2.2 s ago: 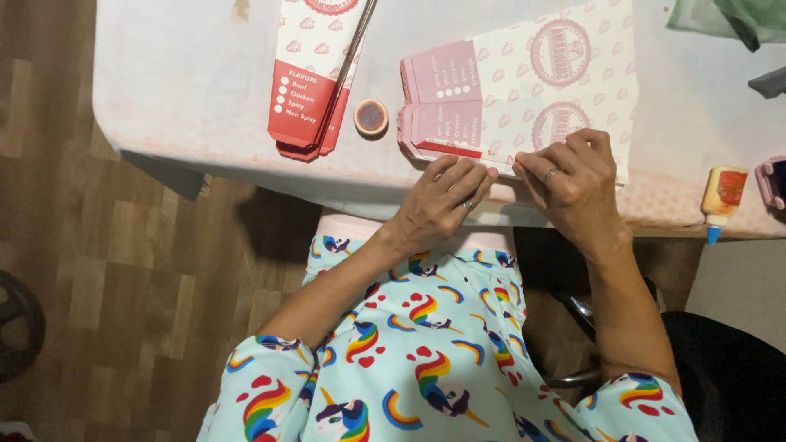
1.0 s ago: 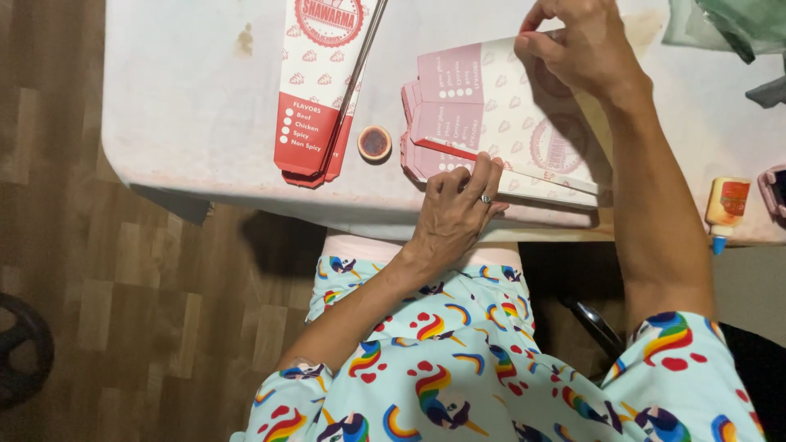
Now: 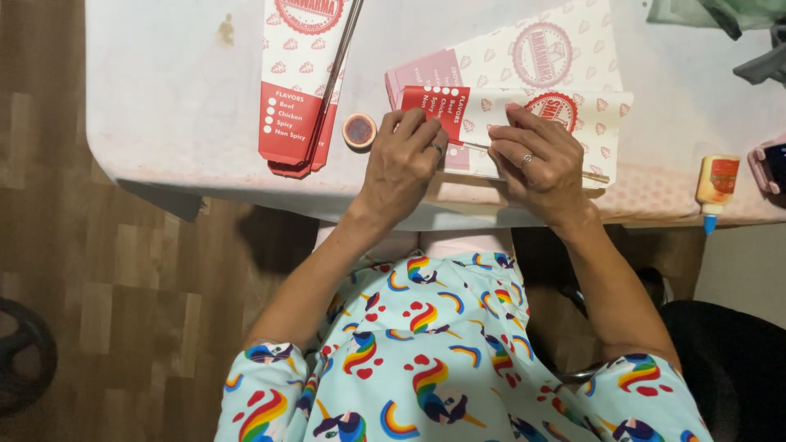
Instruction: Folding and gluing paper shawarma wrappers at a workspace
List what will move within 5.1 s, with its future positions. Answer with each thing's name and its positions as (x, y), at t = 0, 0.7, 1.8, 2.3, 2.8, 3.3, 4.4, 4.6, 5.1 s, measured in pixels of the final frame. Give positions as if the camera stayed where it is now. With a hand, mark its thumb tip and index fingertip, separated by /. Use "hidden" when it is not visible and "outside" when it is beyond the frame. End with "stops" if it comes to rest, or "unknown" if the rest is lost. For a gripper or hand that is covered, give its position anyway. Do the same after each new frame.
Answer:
red and white paper shawarma wrapper: (504, 123) (519, 125) (516, 127) (516, 126) (515, 126) (515, 123) (512, 125) (512, 125) (518, 129)
left hand: (442, 129)/(439, 137) (440, 134)/(440, 138) (454, 143)/(451, 144) (444, 140)/(453, 158) (481, 169)/(511, 140) (462, 149)/(470, 143) (457, 164)/(456, 140) (492, 183)/(500, 141) (484, 185)/(482, 162)
right hand: (489, 140)/(492, 147) (557, 166)/(559, 168) (571, 166)/(571, 167) (574, 164)/(563, 165) (534, 186)/(538, 162) (543, 160)/(545, 155) (552, 172)/(531, 157) (541, 178)/(532, 159) (354, 148)/(345, 140)

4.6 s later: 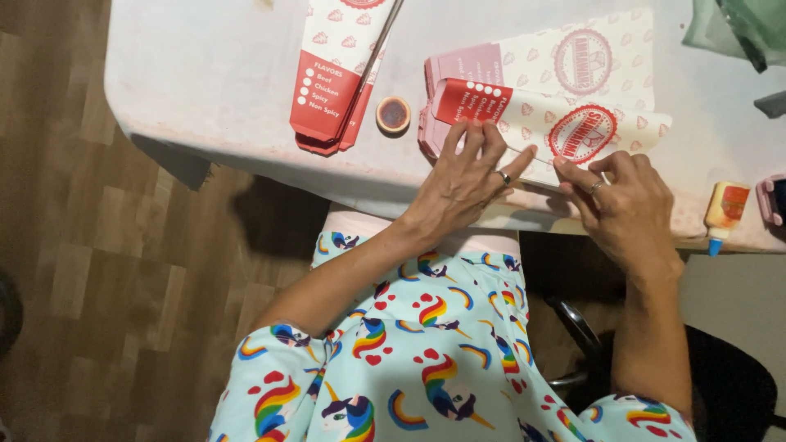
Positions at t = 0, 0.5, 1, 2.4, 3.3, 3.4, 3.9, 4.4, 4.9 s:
red and white paper shawarma wrapper: (545, 130) (551, 134) (556, 129) (552, 127) (559, 131) (558, 131) (565, 111) (326, 22) (348, 23)
small round jar with red top: (393, 115) (387, 124) (486, 107) (675, 138) (681, 142) stops
left hand: (517, 185)/(533, 145) (508, 187)/(509, 164) (518, 193)/(523, 166) (515, 199)/(539, 150) (464, 132)/(484, 130) (478, 132)/(482, 135) (510, 103)/(486, 123) (314, 40)/(302, 35) (370, 87)/(332, 13)
right hand: (565, 186)/(560, 166) (385, 134)/(378, 125) (473, 112)/(472, 92) (667, 137)/(677, 121) (620, 186)/(621, 184) (620, 186)/(623, 184) (699, 164)/(705, 143) (583, 189)/(592, 178) (578, 190)/(592, 178)

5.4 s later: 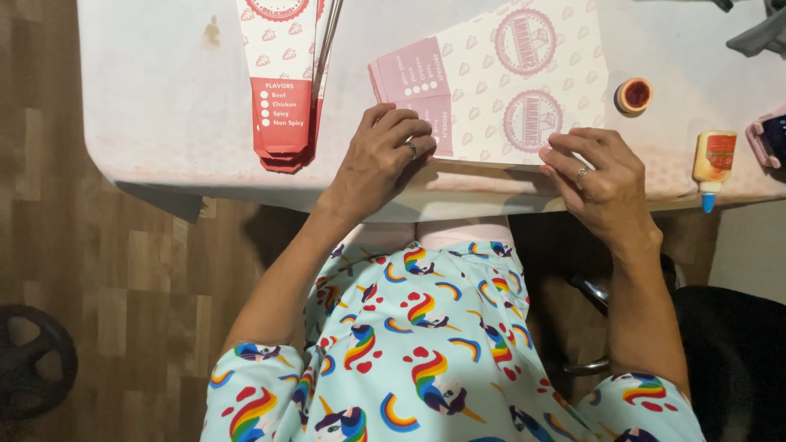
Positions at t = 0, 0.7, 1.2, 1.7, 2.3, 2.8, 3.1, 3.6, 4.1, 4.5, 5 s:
left hand: (434, 145)/(429, 147) (436, 156)/(433, 144) (437, 151)/(430, 147) (437, 155)/(428, 149) (435, 155)/(428, 149) (437, 150)/(428, 147) (437, 151)/(428, 147) (439, 157)/(425, 147) (431, 147)/(428, 146) (402, 148)/(395, 147) (402, 150)/(399, 150)
right hand: (544, 158)/(544, 153) (544, 157)/(547, 151) (513, 163)/(518, 151) (491, 158)/(494, 154) (490, 154)/(494, 150) (488, 154)/(493, 149) (490, 149)/(494, 147) (483, 149)/(486, 149) (453, 153)/(456, 154) stops

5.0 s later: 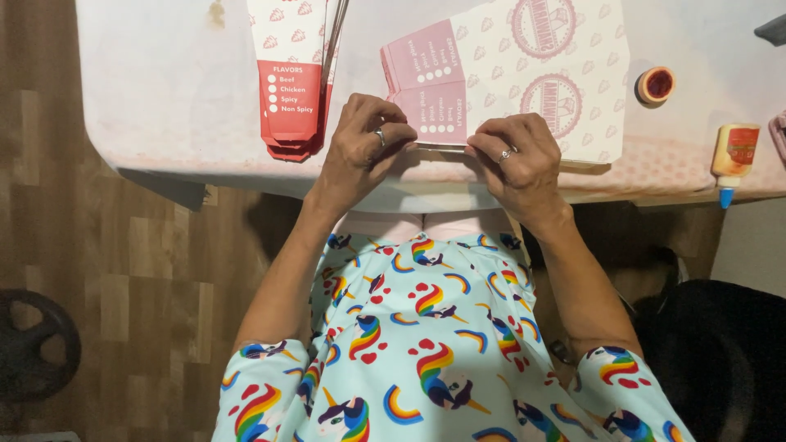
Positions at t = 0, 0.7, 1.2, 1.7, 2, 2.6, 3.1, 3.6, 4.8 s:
small round jar with red top: (655, 86) (655, 86) (655, 86) (655, 86) (655, 86) (655, 86) (655, 86) (655, 86) (503, 141)
left hand: (417, 137)/(413, 137) (418, 128)/(406, 135) (418, 126)/(403, 131) (441, 151)/(447, 139) (435, 163)/(470, 134) (452, 188)/(480, 133) (450, 191)/(482, 133) (446, 185)/(478, 133) (446, 184)/(477, 134)
right hand: (467, 140)/(472, 142) (466, 135)/(475, 128) (472, 137)/(475, 127) (481, 136)/(494, 131) (505, 133)/(513, 131) (509, 136)/(530, 135) (536, 136)/(547, 130) (554, 137)/(579, 139) (487, 155)/(493, 141)

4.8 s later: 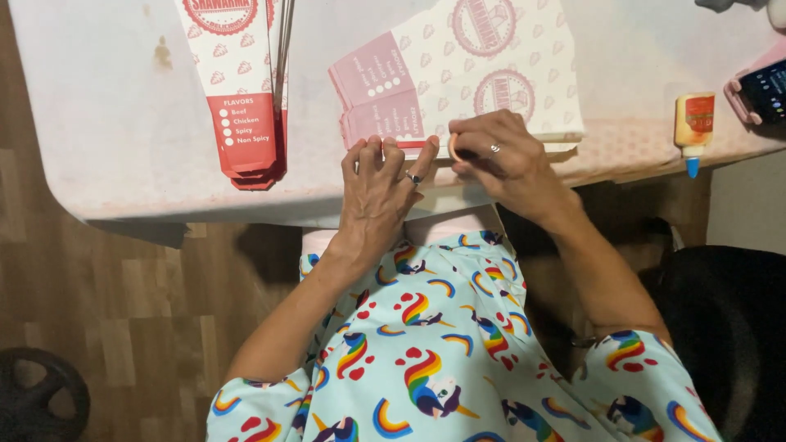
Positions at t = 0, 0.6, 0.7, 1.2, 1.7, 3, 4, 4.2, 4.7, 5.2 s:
red and white paper shawarma wrapper: (462, 79) (462, 78) (462, 78) (461, 83) (459, 80) (457, 76) (451, 72) (453, 71) (457, 94) (463, 97)
small round jar with red top: (459, 147) (472, 147) (548, 135) (419, 152) hidden (321, 129) stops
left hand: (417, 192)/(436, 142) (418, 186)/(436, 140) (418, 184)/(437, 141) (422, 194)/(412, 127) (465, 162)/(452, 136) (436, 176)/(444, 163) (462, 165)/(446, 125) (462, 165)/(446, 125) (457, 165)/(441, 129) (402, 119)/(397, 126)
right hand: (448, 162)/(450, 148) (460, 161)/(466, 148) (537, 146)/(549, 132) (392, 163)/(411, 112) (463, 153)/(464, 138) (467, 134)/(464, 137) outside outside (445, 120)/(451, 123) (451, 123)/(452, 123)

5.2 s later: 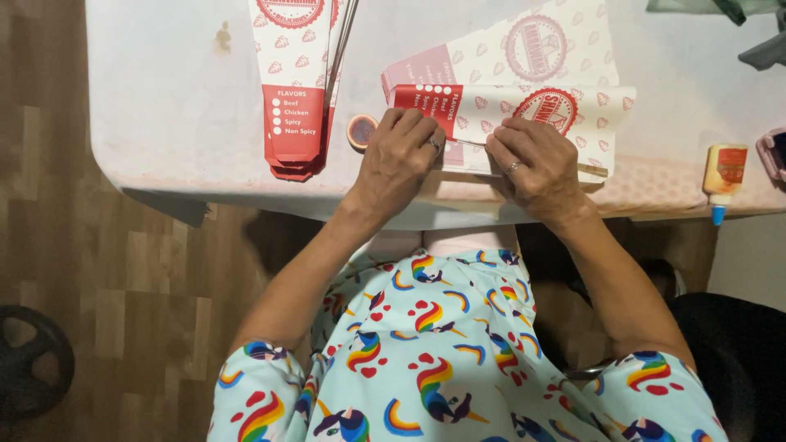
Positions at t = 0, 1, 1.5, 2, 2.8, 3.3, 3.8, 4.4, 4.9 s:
small round jar with red top: (361, 131) (361, 131) (361, 131) (361, 131) (361, 131) (350, 141) (473, 105) (578, 90) (392, 104)
left hand: (442, 132)/(436, 138) (444, 140)/(436, 144) (445, 135)/(443, 139) (442, 135)/(452, 152) (494, 172)/(505, 138) (481, 157)/(487, 145) (476, 170)/(499, 151) (466, 158)/(507, 139) (473, 176)/(494, 169)
right hand: (491, 142)/(491, 143) (556, 156)/(556, 155) (569, 164)/(572, 163) (575, 157)/(565, 163) (578, 172)/(550, 160) (350, 152)/(351, 145) (462, 118)/(463, 101) (562, 103)/(566, 83) (387, 114)/(381, 102)

